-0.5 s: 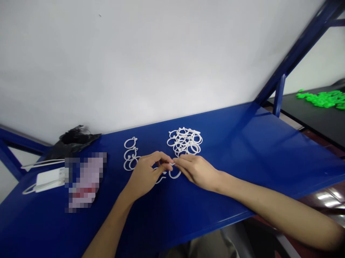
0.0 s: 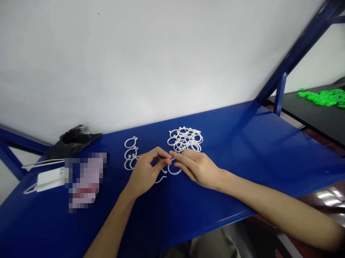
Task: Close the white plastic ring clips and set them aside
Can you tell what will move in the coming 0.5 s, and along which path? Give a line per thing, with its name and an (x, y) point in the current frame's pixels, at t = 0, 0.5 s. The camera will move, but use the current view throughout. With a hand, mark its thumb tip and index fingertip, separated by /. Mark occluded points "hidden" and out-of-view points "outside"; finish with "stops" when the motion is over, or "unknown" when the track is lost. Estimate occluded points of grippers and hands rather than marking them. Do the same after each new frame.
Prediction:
left hand: (170, 159)/(168, 163) (158, 156)/(160, 150)
right hand: (178, 166)/(170, 159) (179, 152)/(177, 151)

